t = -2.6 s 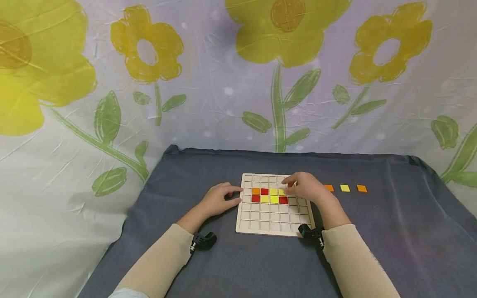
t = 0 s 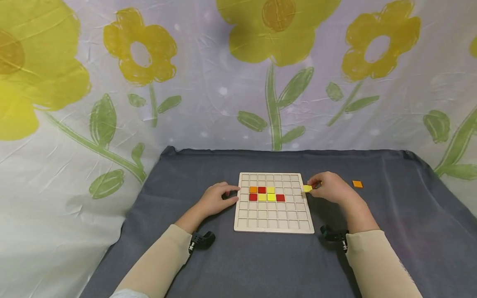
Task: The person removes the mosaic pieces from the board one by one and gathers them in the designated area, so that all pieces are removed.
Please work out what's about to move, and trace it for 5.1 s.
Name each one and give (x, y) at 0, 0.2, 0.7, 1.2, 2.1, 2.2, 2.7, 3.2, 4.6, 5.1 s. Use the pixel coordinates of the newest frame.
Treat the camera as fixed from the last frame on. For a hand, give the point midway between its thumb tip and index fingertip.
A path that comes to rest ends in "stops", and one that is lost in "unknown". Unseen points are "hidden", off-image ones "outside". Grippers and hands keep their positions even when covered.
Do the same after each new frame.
yellow square tile: (271, 190) (271, 190) (271, 190) (271, 190) (271, 190) (271, 190) (270, 190) (270, 189) (308, 176) (325, 184)
right hand: (302, 188) (306, 188) (308, 194) (307, 186) (270, 184) (268, 187) (266, 190) (266, 188) (304, 175) (319, 183)

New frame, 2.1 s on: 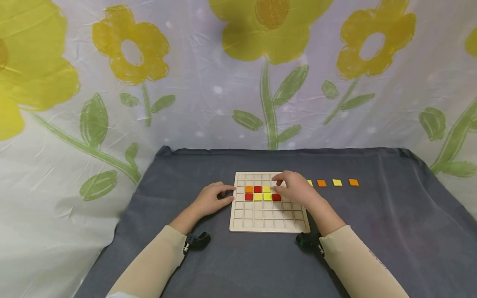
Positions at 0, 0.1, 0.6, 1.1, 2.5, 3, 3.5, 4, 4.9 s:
yellow square tile: (267, 190) (267, 190) (266, 189) (266, 189) (304, 175) (321, 183) (324, 194) stops
right hand: (266, 184) (263, 187) (262, 189) (262, 187) (300, 175) (315, 182) (319, 193) (320, 187) (273, 175)

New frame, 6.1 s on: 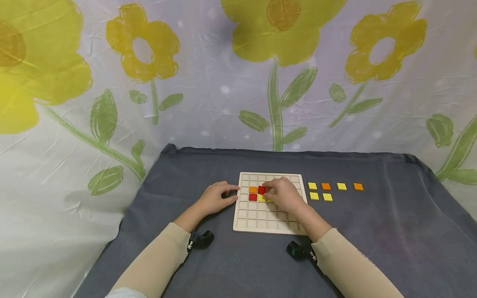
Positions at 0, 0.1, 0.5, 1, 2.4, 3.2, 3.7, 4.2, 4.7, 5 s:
red square tile: (262, 190) (262, 190) (264, 187) (280, 180) (334, 185) (343, 196) stops
right hand: (256, 190) (256, 191) (260, 187) (275, 179) (328, 182) (338, 195) (333, 190) (318, 175) (296, 171) (282, 175)

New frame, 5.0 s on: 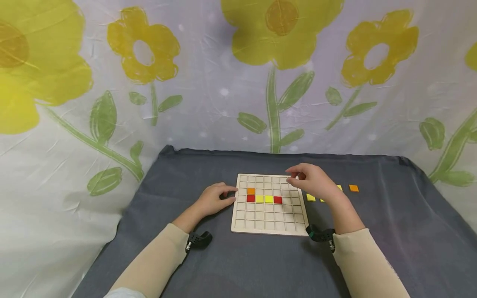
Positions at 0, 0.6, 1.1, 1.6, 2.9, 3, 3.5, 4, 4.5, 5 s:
orange square tile: (251, 191) (251, 191) (251, 191) (250, 190) (270, 188) (274, 186) (291, 178) (313, 174) (331, 176) (348, 187)
right hand: (280, 176) (255, 186) (247, 193) (247, 191) (265, 188) (268, 185) (286, 176) (307, 174) (325, 177) (342, 187)

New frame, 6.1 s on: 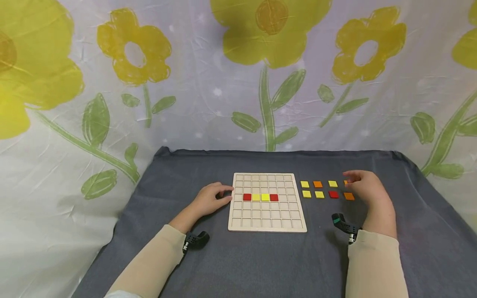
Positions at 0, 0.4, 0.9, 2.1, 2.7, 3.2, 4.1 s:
red square tile: (274, 197) (274, 197) (274, 197) (274, 198) (275, 197) (274, 197) (284, 188)
right hand: (337, 179) (309, 170) (281, 179) (267, 199) (267, 200) (268, 199) (278, 190)

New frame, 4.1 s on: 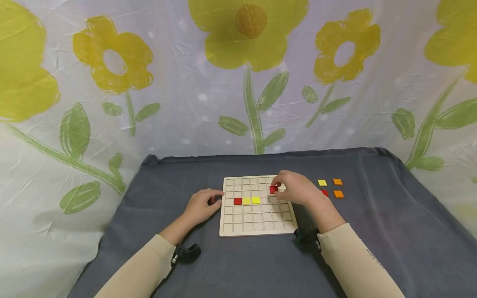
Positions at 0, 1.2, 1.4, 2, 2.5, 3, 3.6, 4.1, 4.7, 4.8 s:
red square tile: (274, 190) (298, 203) stops
right hand: (268, 192) (294, 203) (293, 204) (290, 187) (269, 184) (250, 198) (251, 201) stops

